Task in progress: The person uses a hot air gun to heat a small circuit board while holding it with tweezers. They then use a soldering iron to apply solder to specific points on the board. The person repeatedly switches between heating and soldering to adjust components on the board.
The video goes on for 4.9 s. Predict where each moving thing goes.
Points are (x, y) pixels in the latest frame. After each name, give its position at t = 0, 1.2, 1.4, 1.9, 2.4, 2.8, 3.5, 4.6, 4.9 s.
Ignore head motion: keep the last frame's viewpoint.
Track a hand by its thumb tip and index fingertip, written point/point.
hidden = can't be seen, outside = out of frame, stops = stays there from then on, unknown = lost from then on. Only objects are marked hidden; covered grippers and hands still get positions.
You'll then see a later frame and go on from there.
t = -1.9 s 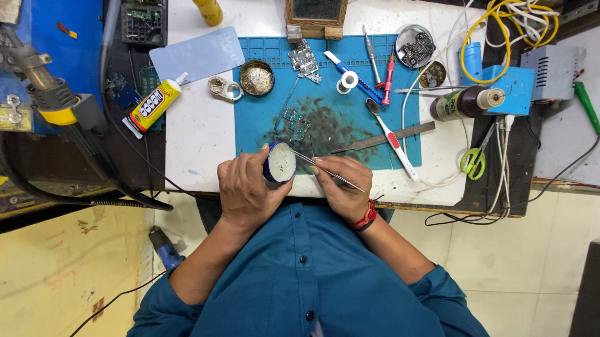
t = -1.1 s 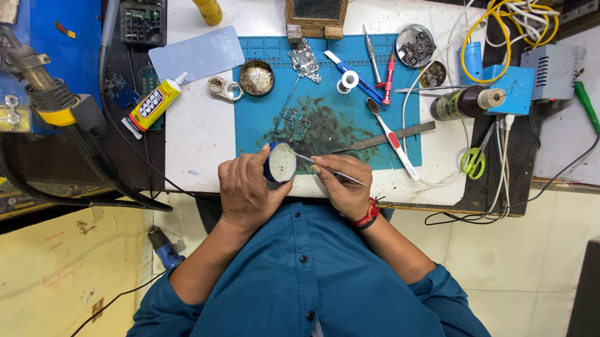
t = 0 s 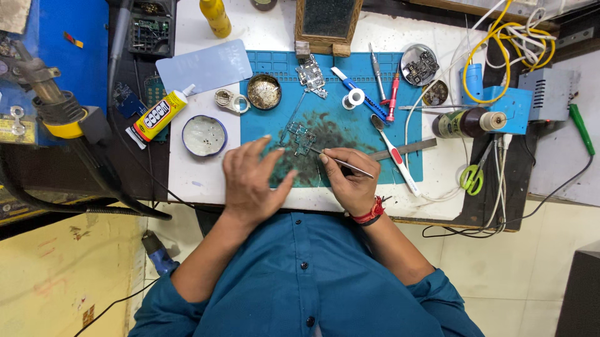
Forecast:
left hand: (292, 174)/(278, 151) (307, 173)/(296, 154) stops

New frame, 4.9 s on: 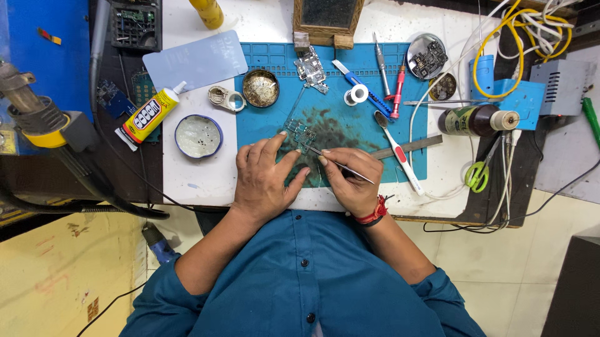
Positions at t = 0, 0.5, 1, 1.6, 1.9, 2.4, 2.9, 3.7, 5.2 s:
metal tweezers: (341, 166) (341, 165) (342, 165) (346, 162) (331, 200) (270, 175) (251, 171) (251, 149) (264, 155)
green soldering iron: (590, 116) (590, 116) (590, 116) (590, 116) (590, 116) (590, 116) outside (367, 186) (344, 179)
left hand: (306, 172)/(296, 152) (307, 172)/(295, 151) (307, 172)/(295, 151) (306, 177)/(300, 160) (299, 181)/(311, 165) (282, 168)/(282, 157) (280, 164)/(277, 154) (280, 146)/(278, 141) (288, 151)/(285, 147)
right hand: (324, 159)/(326, 153) (324, 159)/(326, 152) (324, 159)/(325, 152) (327, 157)/(335, 149) (313, 190)/(316, 182) (539, 174)/(528, 165) outside (360, 175)/(368, 168) (328, 172)/(333, 170)

